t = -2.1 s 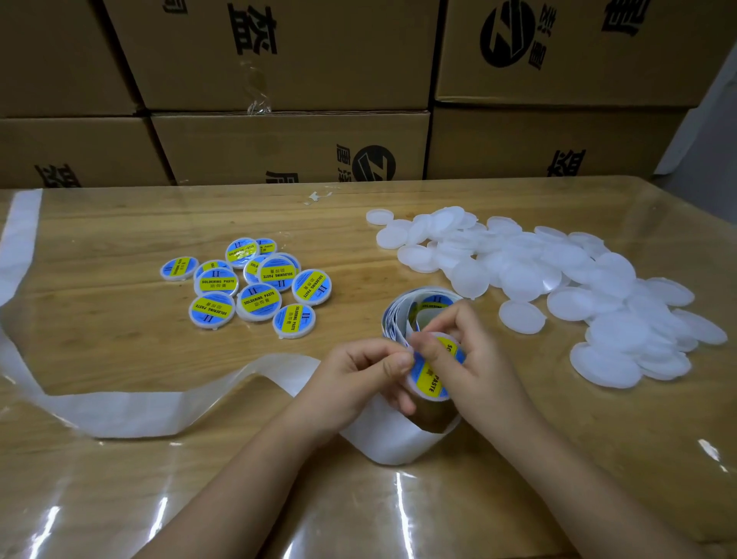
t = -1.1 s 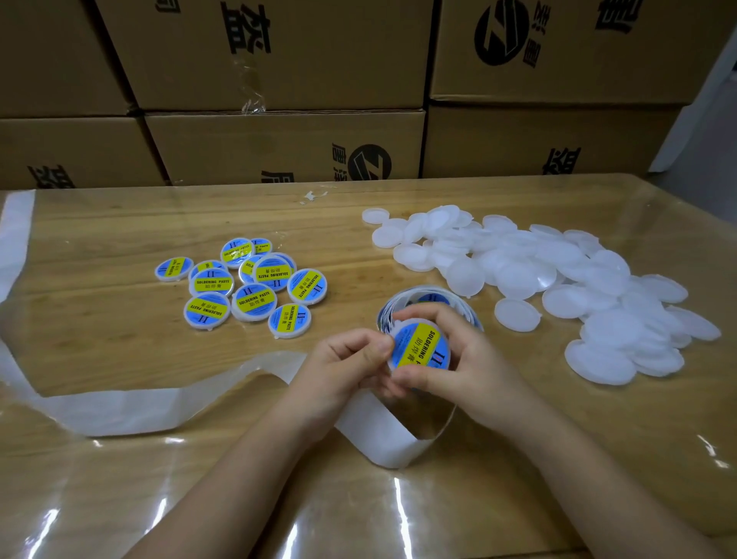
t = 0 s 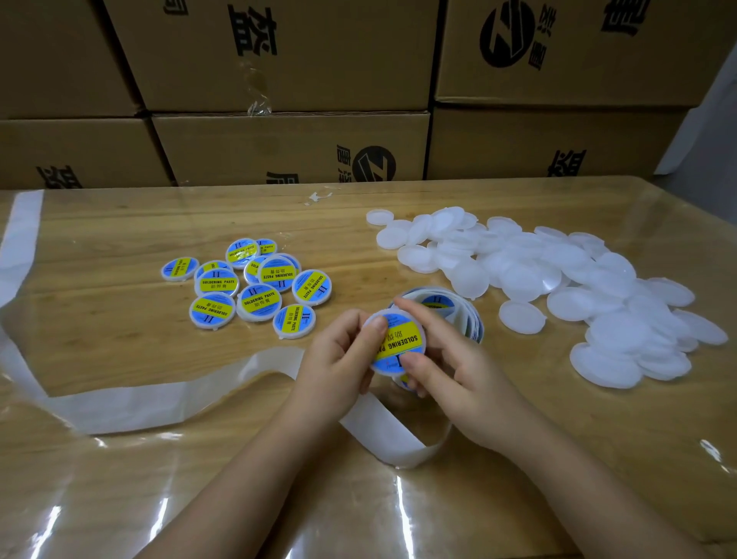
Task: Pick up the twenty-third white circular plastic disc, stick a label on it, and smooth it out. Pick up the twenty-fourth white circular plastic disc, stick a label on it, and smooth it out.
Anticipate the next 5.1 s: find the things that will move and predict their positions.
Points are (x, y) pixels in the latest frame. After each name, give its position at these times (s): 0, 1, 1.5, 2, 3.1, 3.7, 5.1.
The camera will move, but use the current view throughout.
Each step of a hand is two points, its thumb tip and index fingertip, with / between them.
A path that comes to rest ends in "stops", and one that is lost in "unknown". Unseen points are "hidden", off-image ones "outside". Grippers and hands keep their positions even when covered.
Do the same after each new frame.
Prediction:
white plastic disc: (394, 341) (396, 354) (297, 296) (316, 286) stops
white plastic disc: (523, 317) (523, 317) (518, 316) (516, 316) (421, 354) (364, 334) (398, 326)
round blue and yellow label: hidden hidden (448, 392) (448, 392) hidden (422, 383) (387, 401)
left hand: (384, 315)/(374, 348) (391, 327)/(394, 344) (287, 296)/(290, 288) (310, 320)/(305, 334) (417, 352)/(411, 340) (367, 324)/(344, 345) (389, 326)/(388, 339)
right hand: (400, 355)/(388, 299) (395, 361)/(387, 318) (492, 288)/(482, 275) (511, 327)/(521, 300) (425, 354)/(416, 319) (440, 344)/(445, 334) (388, 377)/(385, 376)

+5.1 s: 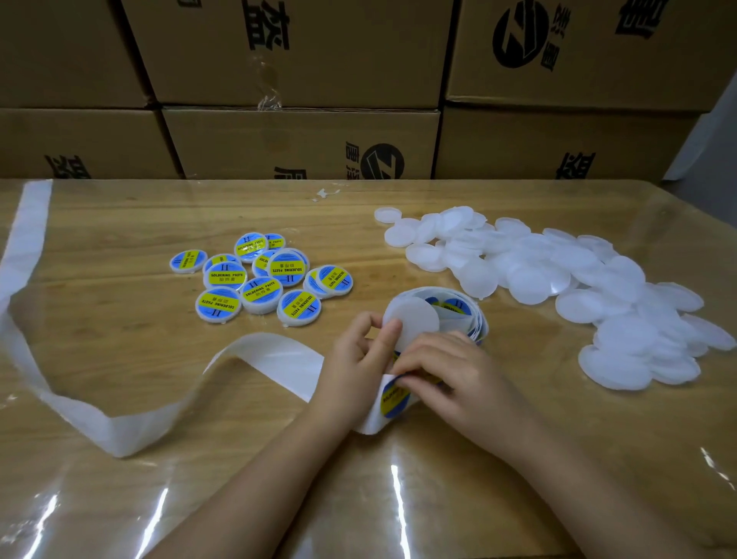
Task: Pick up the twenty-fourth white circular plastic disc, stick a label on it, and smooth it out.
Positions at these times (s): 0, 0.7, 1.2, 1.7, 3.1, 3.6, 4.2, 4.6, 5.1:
white plastic disc: (410, 323) (410, 323) (400, 322) (419, 328) (420, 334) (409, 322) (413, 336) (404, 334) (426, 356)
round blue and yellow label: (395, 398) (390, 403) (419, 347) (433, 320) (423, 335) (411, 322) (412, 338) (403, 335) (424, 357)
round blue and yellow label: hidden hidden (445, 361) (464, 381) stops
left hand: (400, 322)/(398, 336) (398, 322)/(396, 342) (385, 318)/(389, 339) (407, 329)/(415, 344) (405, 335)/(408, 355) (389, 324)/(399, 349) (415, 337)/(398, 346) (392, 325)/(376, 351) (416, 342)/(397, 363)
right hand: (398, 373)/(395, 372) (386, 377)/(378, 381) (430, 334)/(426, 336) (449, 309)/(448, 306) (434, 328)/(432, 319) (462, 298)/(458, 269) (421, 325)/(418, 306) (405, 345)/(408, 305) (429, 330)/(432, 337)

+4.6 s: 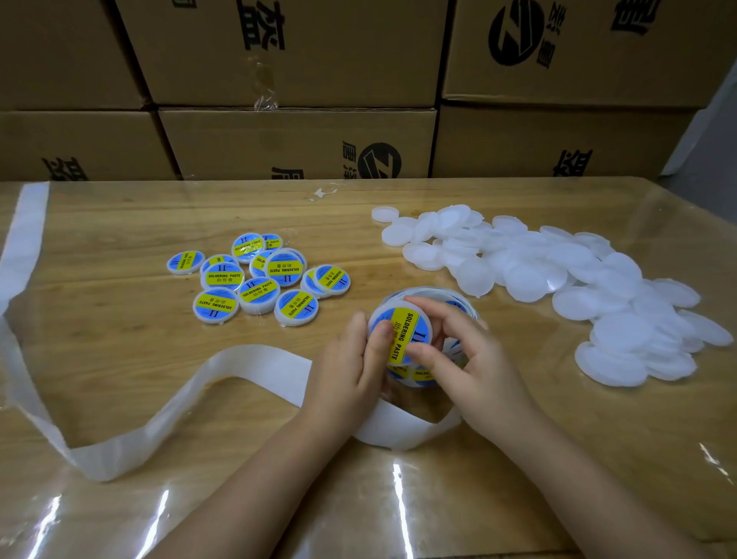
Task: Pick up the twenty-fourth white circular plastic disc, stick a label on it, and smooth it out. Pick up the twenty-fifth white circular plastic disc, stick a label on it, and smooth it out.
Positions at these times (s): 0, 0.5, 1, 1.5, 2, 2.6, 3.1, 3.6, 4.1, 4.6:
white plastic disc: (400, 333) (423, 354) (405, 343) (401, 352) (399, 353) (415, 338) (295, 310) (293, 303) (292, 294) (288, 293)
white plastic disc: (526, 282) (526, 282) (526, 282) (526, 282) (526, 282) (526, 282) (526, 282) (526, 282) (542, 302) (535, 300)
round blue and yellow label: (400, 334) (423, 355) (405, 344) (401, 352) (399, 353) (415, 338) (295, 310) (293, 303) (292, 294) (288, 293)
left hand: (387, 324)/(372, 350) (411, 341)/(393, 362) (387, 322)/(376, 355) (403, 332)/(392, 331) (380, 318)/(396, 345) (410, 334)/(417, 298) (283, 310)/(270, 284) (293, 325)/(290, 340) (307, 299)/(306, 301) (462, 422)/(425, 391)
right hand: (401, 344)/(403, 304) (424, 329)/(428, 335) (406, 339)/(398, 310) (396, 365)/(390, 319) (399, 358)/(387, 308) (431, 325)/(410, 300) (532, 313)/(525, 285) (521, 316)/(519, 303) (525, 315)/(538, 300) (527, 316)/(534, 301)

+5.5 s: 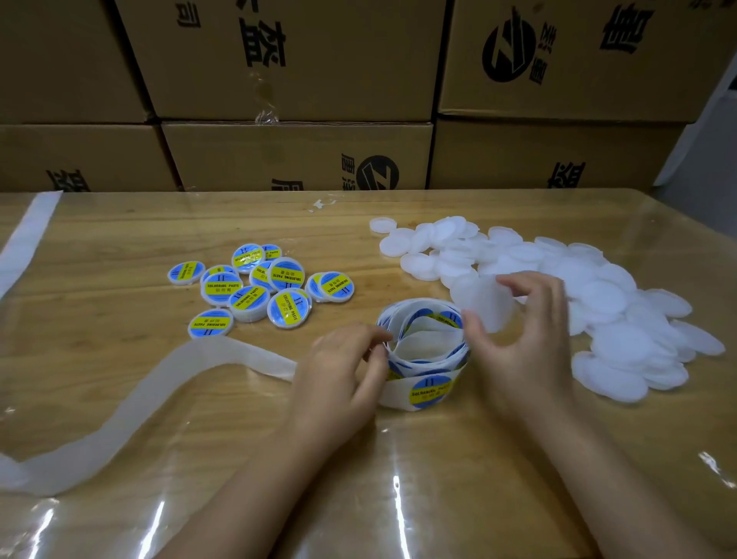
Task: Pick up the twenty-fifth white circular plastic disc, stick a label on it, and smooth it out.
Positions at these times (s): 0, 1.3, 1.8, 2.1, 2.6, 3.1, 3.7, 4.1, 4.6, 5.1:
white plastic disc: (483, 303) (400, 339) (378, 333) (382, 332) (383, 336) (381, 333) (388, 322) (405, 328) (412, 337) (410, 339)
roll of blue and yellow labels on white backing strip: (421, 349) (418, 350) (419, 354) (417, 354) (415, 355) (415, 355) (413, 349) (404, 351) stops
round blue and yellow label: (430, 391) (396, 388) (386, 394) (382, 400) (396, 410) (391, 408) (434, 316) (419, 334) (416, 338) (414, 341)
left hand: (383, 346)/(393, 339) (392, 332)/(364, 352) (368, 314)/(376, 338) (365, 315)/(380, 338) (378, 326)/(380, 349) (367, 318)/(382, 339) (377, 331)/(383, 338) (387, 333)/(397, 345) (396, 340)/(405, 350) (400, 339)/(401, 354)
right hand: (469, 307)/(500, 276) (406, 373)/(414, 376) (393, 378)/(390, 375) (385, 383)/(378, 361) (388, 371)/(380, 379) (386, 381)/(375, 378) (452, 318)/(454, 310) (435, 324)/(437, 323) (429, 329)/(430, 326) (428, 330)/(425, 330)

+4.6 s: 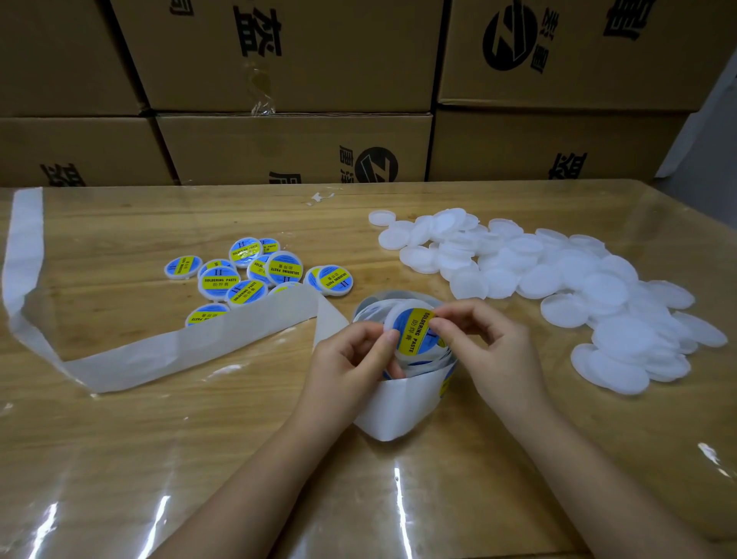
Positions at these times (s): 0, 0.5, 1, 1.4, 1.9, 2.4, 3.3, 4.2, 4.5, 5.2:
white plastic disc: (411, 330) (411, 332) (408, 327) (423, 345) (400, 327) (426, 347) (398, 331) (312, 273) (269, 270) (291, 294)
round blue and yellow label: (416, 331) (413, 334) (410, 327) (424, 348) (401, 327) (426, 347) (398, 332) (312, 273) (269, 270) (291, 294)
left hand: (396, 334)/(404, 343) (400, 333)/(400, 348) (386, 327)/(393, 345) (405, 336)/(401, 362) (374, 315)/(389, 336) (400, 330)/(407, 362) (391, 332)/(382, 352) (295, 283)/(304, 307) (259, 281)/(270, 296) (278, 293)/(270, 298)
right hand: (429, 322)/(430, 319) (428, 323)/(424, 324) (462, 293)/(463, 270) (434, 321)/(432, 326) (412, 342)/(407, 296) (397, 371)/(414, 328) (399, 353)/(398, 295) (417, 337)/(401, 325) (370, 418)/(369, 369) (412, 432)/(404, 452)

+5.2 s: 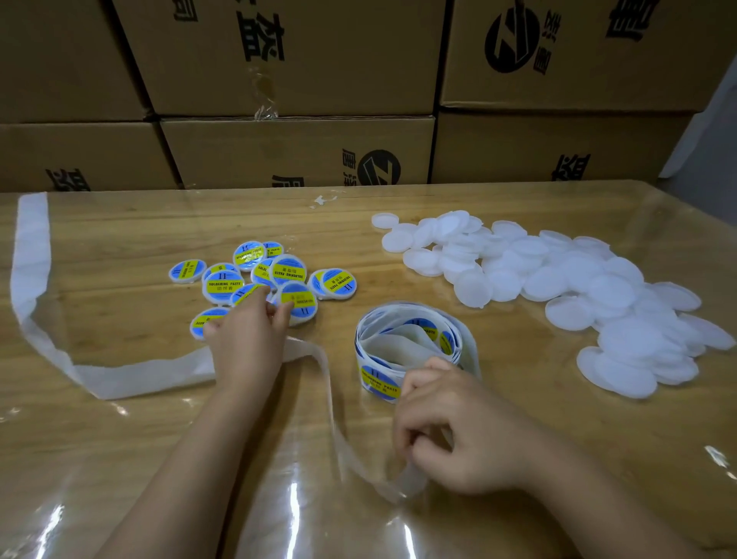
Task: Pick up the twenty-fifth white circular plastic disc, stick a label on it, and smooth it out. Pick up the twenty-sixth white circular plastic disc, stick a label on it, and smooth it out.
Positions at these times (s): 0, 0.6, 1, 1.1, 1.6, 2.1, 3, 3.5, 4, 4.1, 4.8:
white plastic disc: (294, 293) (324, 321) stops
white plastic disc: (473, 288) (473, 288) (473, 288) (473, 288) (494, 320) (477, 295) (527, 407) (459, 357) (409, 320) (402, 323) (397, 315)
roll of blue and yellow labels on white backing strip: (409, 352) (414, 344) (413, 344) (413, 345) (416, 349) (410, 338) (409, 336) (424, 332) (427, 335) (420, 335) (421, 341)
round blue and yellow label: (294, 293) (324, 321) stops
left hand: (282, 296)/(274, 302) (427, 373)/(407, 356) (398, 395)/(377, 400) (390, 384)/(343, 398) (434, 423)/(429, 420) (375, 370)/(374, 349) (489, 403)/(461, 412) (376, 357)/(378, 359) (402, 326)/(373, 337) (387, 323)/(375, 336) (374, 309)/(381, 332)
right hand: (418, 437)/(410, 457) (420, 367)/(404, 362) (505, 308)/(488, 289) (486, 326)/(476, 299) (486, 324)/(490, 329) (491, 291)/(479, 296) (475, 352)/(431, 333) (430, 357)/(416, 331) (406, 377)/(403, 371) (407, 371)/(406, 370) (395, 394)/(380, 380)

